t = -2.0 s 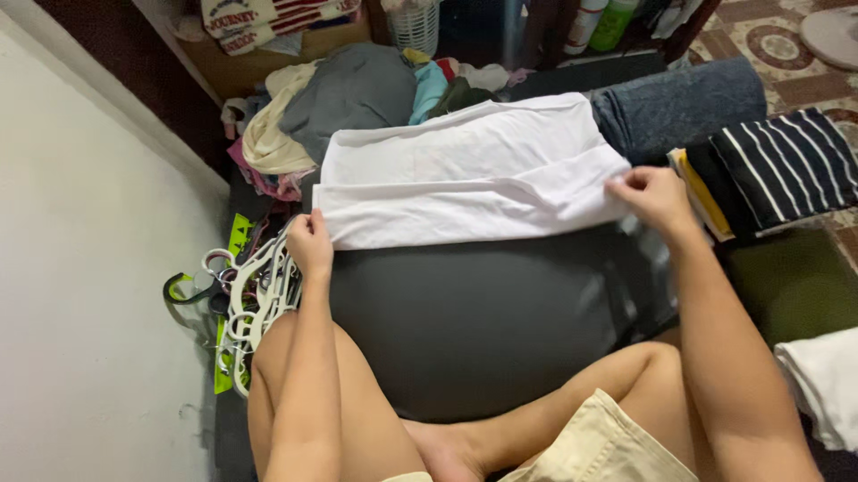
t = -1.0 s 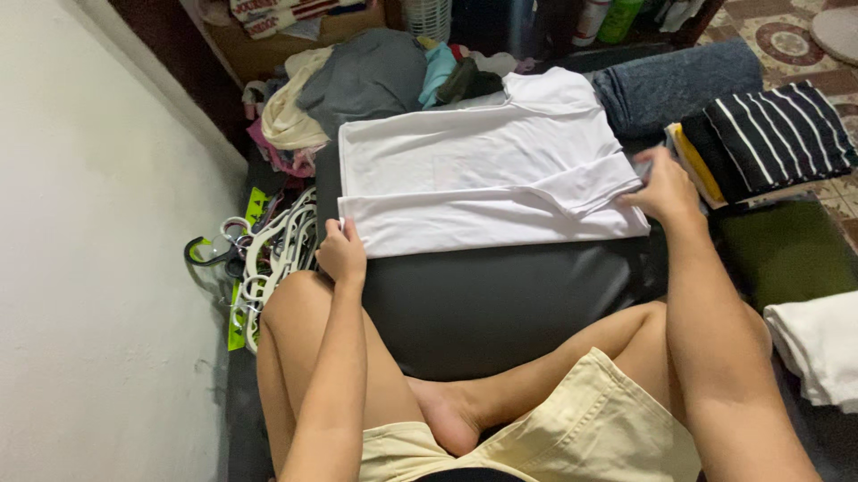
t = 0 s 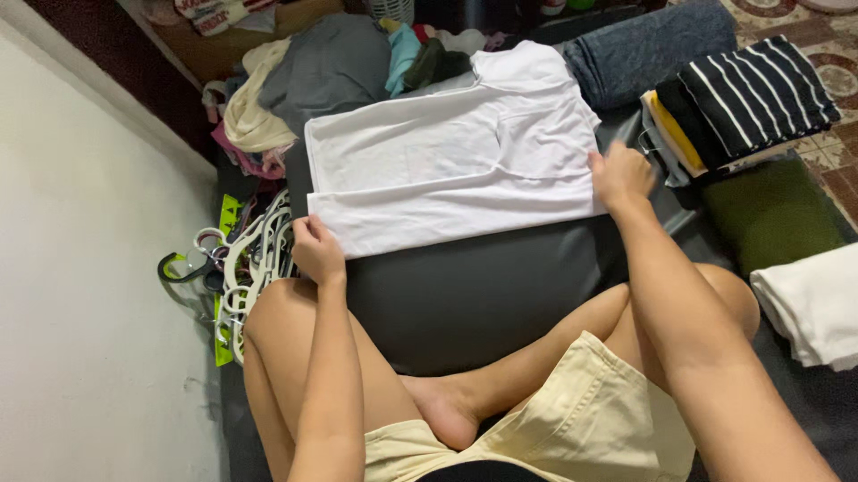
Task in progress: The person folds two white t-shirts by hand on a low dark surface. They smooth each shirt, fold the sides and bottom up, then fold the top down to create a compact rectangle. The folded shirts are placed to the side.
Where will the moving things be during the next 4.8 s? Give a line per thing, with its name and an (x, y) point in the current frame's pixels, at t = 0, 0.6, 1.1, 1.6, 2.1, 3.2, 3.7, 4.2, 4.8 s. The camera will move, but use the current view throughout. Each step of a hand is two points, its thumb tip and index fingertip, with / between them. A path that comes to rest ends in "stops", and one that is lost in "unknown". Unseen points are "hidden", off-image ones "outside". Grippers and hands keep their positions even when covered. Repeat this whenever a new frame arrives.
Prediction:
left hand: (311, 213)/(315, 221) (320, 214)/(319, 226) (318, 214)/(315, 223) (311, 213)/(308, 220) (425, 208)/(423, 193) (551, 223)/(576, 201) (560, 197)/(577, 180) (514, 217)/(526, 181) (380, 231)/(355, 198)
right hand: (590, 151)/(612, 157) (582, 147)/(601, 137) (497, 162)/(502, 149) (545, 171)/(595, 154) (460, 214)/(478, 171) (587, 139)/(604, 140) (587, 125)/(610, 119) (561, 160)/(607, 133) (565, 167)/(609, 142)

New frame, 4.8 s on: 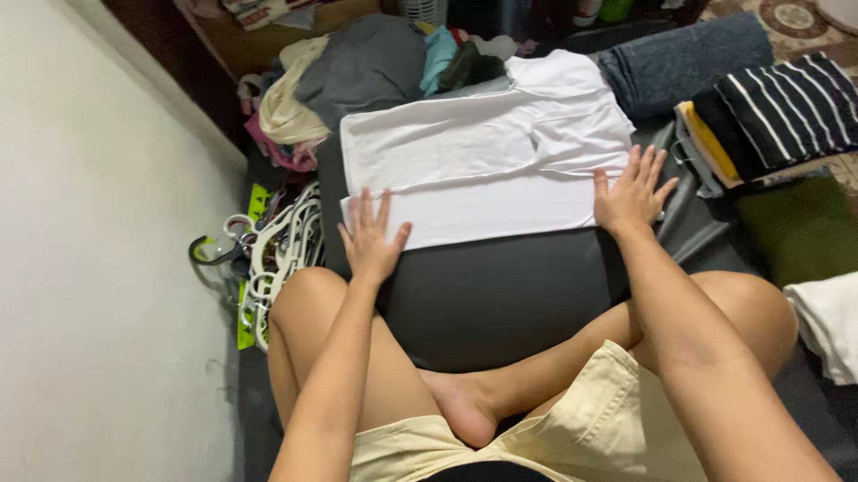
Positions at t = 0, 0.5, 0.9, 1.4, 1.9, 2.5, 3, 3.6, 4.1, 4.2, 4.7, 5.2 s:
left hand: (409, 224)/(386, 190) (468, 224)/(467, 190) (396, 219)/(383, 185) (487, 168)/(484, 167) (546, 122)/(524, 117) (542, 111)/(540, 113) (563, 176)/(569, 168) (557, 192)/(567, 175) (576, 204)/(579, 164) (577, 199)/(583, 163) (577, 197)/(572, 158) (539, 232)/(546, 196)
right hand: (597, 170)/(642, 147) (475, 220)/(484, 177) (520, 224)/(518, 180) (613, 143)/(610, 140) (610, 97)/(618, 88) (617, 74)/(626, 81) (631, 167)/(643, 150) (620, 183)/(635, 165) (561, 182)/(571, 152) (562, 182)/(581, 153) (594, 159)/(627, 122) (592, 174)/(621, 140)

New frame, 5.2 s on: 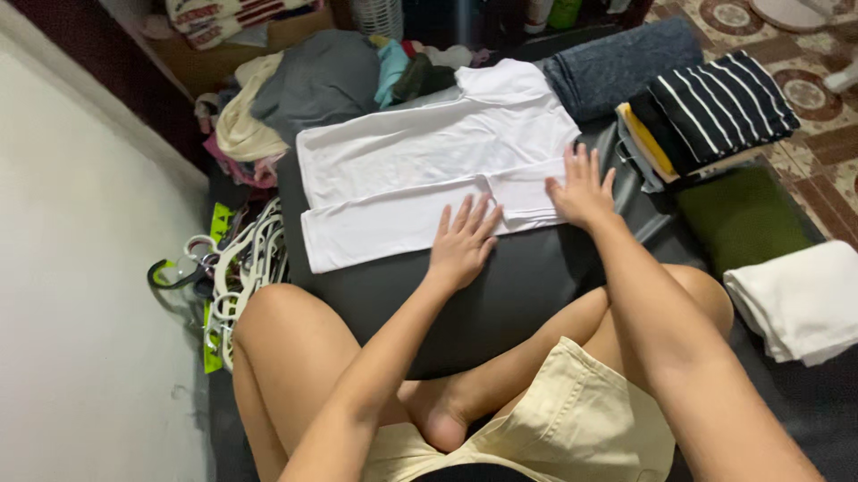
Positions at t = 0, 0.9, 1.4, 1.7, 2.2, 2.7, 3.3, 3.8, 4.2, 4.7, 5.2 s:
white t-shirt: (448, 171) (449, 174) (457, 183) (468, 206) (460, 210) (460, 211) (463, 204) (465, 201) (467, 204) (455, 202) (453, 201)
left hand: (495, 240)/(499, 204) (333, 242)/(303, 244) (332, 263)/(323, 271) (324, 274)/(302, 263) (445, 176)/(425, 148) (350, 168)/(330, 147) (317, 160)/(309, 156) (449, 184)/(447, 157) (390, 185)/(364, 150) (355, 167)/(329, 138) (350, 163)/(326, 136)
right hand: (544, 180)/(568, 146) (570, 196)/(599, 193) (594, 213)/(623, 218) (606, 233)/(644, 232) (520, 163)/(516, 148) (510, 150)/(517, 129) (479, 133)/(486, 128) (447, 184)/(450, 147) (459, 174)/(466, 141) (535, 156)/(557, 121) (522, 92)/(508, 62)

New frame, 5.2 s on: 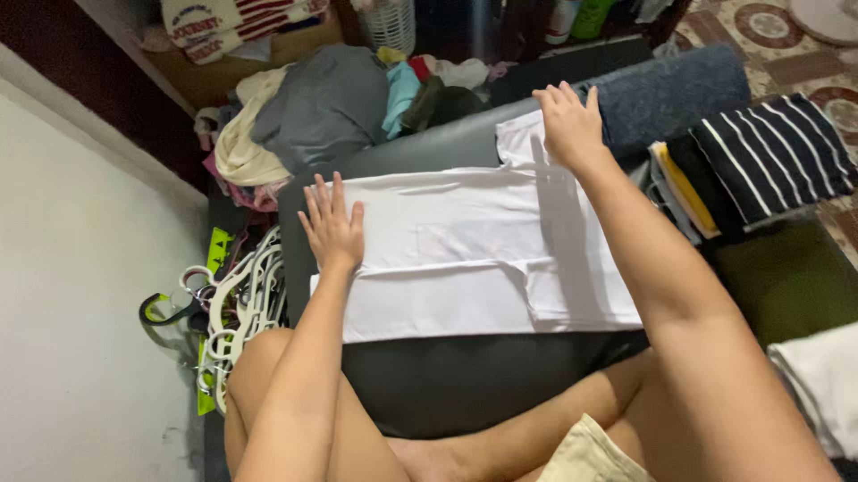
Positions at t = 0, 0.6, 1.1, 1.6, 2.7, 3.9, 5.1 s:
white t-shirt: (472, 246) (485, 250) (482, 264) (489, 292) (480, 282) (462, 243) (458, 241)
left hand: (360, 203)/(335, 174) (358, 207)/(339, 175) (344, 207)/(335, 188) (322, 285)/(324, 282) (322, 235)/(312, 240) (303, 212)/(284, 205) (293, 253)/(297, 267)
right hand: (552, 127)/(538, 93) (560, 136)/(566, 115) (622, 189)/(609, 185) (681, 291)/(657, 270) (625, 213)/(653, 222) (611, 188)/(623, 185) (612, 233)/(631, 226)

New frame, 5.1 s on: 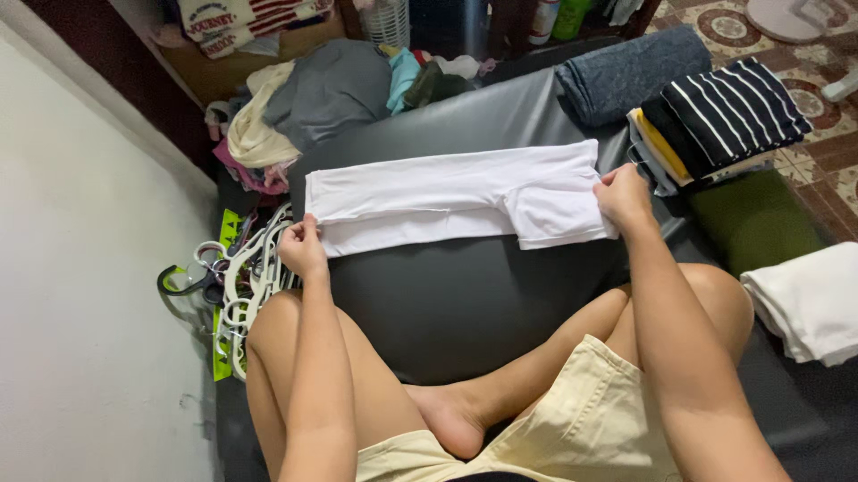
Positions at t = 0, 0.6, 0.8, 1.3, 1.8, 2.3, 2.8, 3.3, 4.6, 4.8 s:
left hand: (309, 212)/(312, 228) (480, 174)/(479, 167) (517, 178)/(516, 154) (516, 184)/(518, 151) (440, 191)/(446, 165) (337, 195)/(316, 173) (363, 202)/(336, 176) (501, 230)/(530, 198) (532, 231)/(537, 226) (518, 234)/(541, 222)
right hand: (593, 187)/(609, 181) (529, 153)/(523, 147) (522, 164)/(526, 144) (535, 156)/(553, 122) (503, 180)/(515, 148) (503, 187)/(514, 155) (554, 197)/(553, 169) (602, 228)/(598, 222) (583, 224)/(586, 212) (609, 226)/(601, 212)

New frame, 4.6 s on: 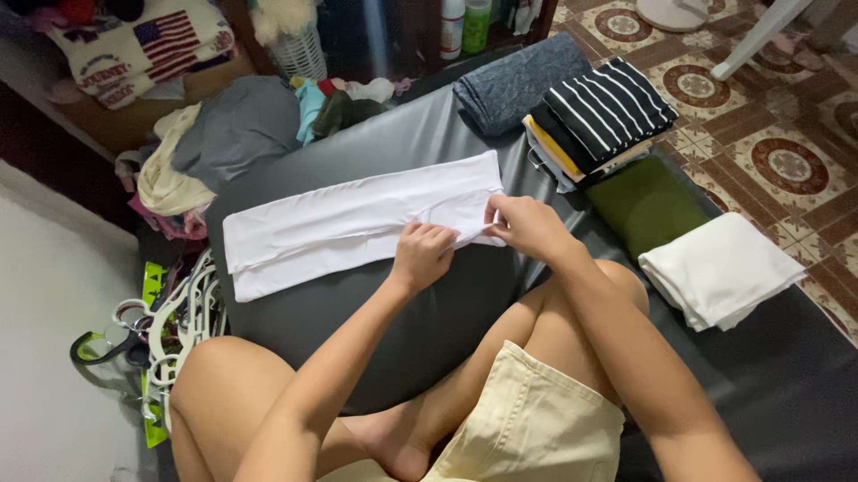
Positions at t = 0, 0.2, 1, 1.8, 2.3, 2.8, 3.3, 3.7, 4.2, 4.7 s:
left hand: (448, 244)/(452, 239) (434, 249)/(453, 235) (434, 261)/(426, 253) (417, 188)/(416, 201) (417, 187)/(411, 200) (421, 189)/(413, 203) (420, 191)/(411, 201) (354, 199)/(350, 191) (293, 225)/(264, 198) (264, 245)/(236, 251)
right hand: (492, 232)/(493, 220) (514, 230)/(504, 219) (512, 235)/(521, 231) (483, 172)/(490, 163) (486, 170)/(487, 161) (475, 175)/(475, 161) (454, 195)/(470, 160) (431, 191)/(446, 151) (413, 207)/(424, 168) (375, 211)/(387, 173)

